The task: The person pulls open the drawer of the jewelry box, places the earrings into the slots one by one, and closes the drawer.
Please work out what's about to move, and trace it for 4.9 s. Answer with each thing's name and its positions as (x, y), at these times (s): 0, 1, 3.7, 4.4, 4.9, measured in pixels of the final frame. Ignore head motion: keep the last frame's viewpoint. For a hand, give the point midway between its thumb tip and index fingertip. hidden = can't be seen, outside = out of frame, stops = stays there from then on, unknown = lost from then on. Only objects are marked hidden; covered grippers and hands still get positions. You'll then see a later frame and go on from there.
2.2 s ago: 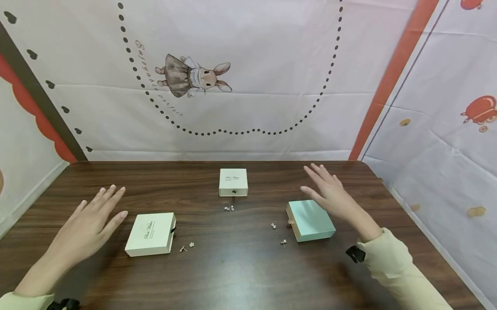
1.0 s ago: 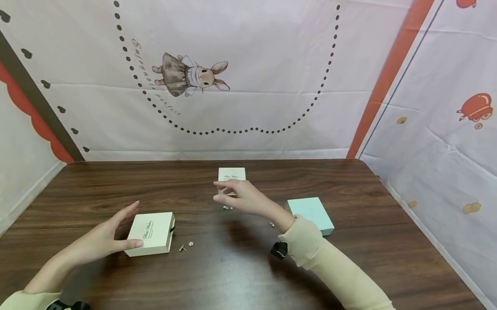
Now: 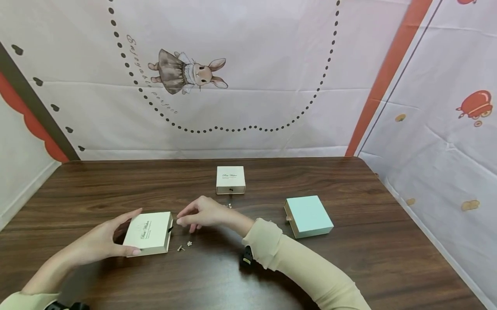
cream jewelry box with sliding drawer: (148, 232) (148, 232) (158, 232) stops
small flower stud earring: (189, 244) (189, 244) (199, 239) (201, 238) (202, 236)
right hand: (173, 222) (165, 232) (195, 240) (193, 242) (199, 235)

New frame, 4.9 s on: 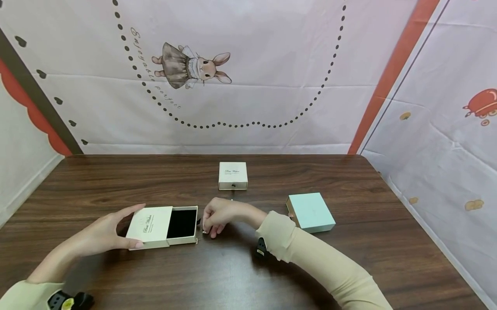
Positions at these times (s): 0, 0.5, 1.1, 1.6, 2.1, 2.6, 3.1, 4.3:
small flower stud earring: (204, 232) (209, 220) (206, 216) (203, 214) (200, 212) (193, 210) (187, 208) (177, 220)
right hand: (202, 230) (205, 219) (202, 218) (199, 215) (195, 212) (190, 210) (182, 209) (173, 221)

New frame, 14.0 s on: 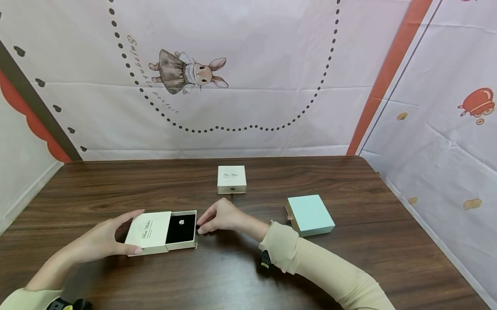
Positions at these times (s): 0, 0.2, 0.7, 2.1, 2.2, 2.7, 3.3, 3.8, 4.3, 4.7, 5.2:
small flower stud earring: (196, 245) (196, 245) (196, 245) (195, 248) (195, 248) (202, 245) (205, 236) (205, 231) (204, 231) (202, 231) (197, 231)
right hand: (195, 230) (196, 232) (195, 241) (193, 248) (193, 248) (199, 244) (203, 238) (202, 232) (200, 232) (196, 234) (192, 233)

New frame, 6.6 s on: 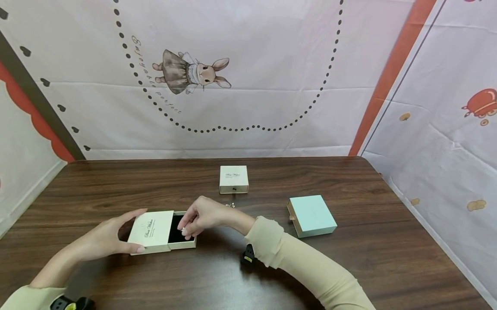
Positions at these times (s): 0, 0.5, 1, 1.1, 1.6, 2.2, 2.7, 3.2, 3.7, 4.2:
right hand: (178, 235) (175, 236) (174, 238) (173, 238) (172, 240) (176, 239) (178, 237) (178, 234) (189, 221) (197, 222)

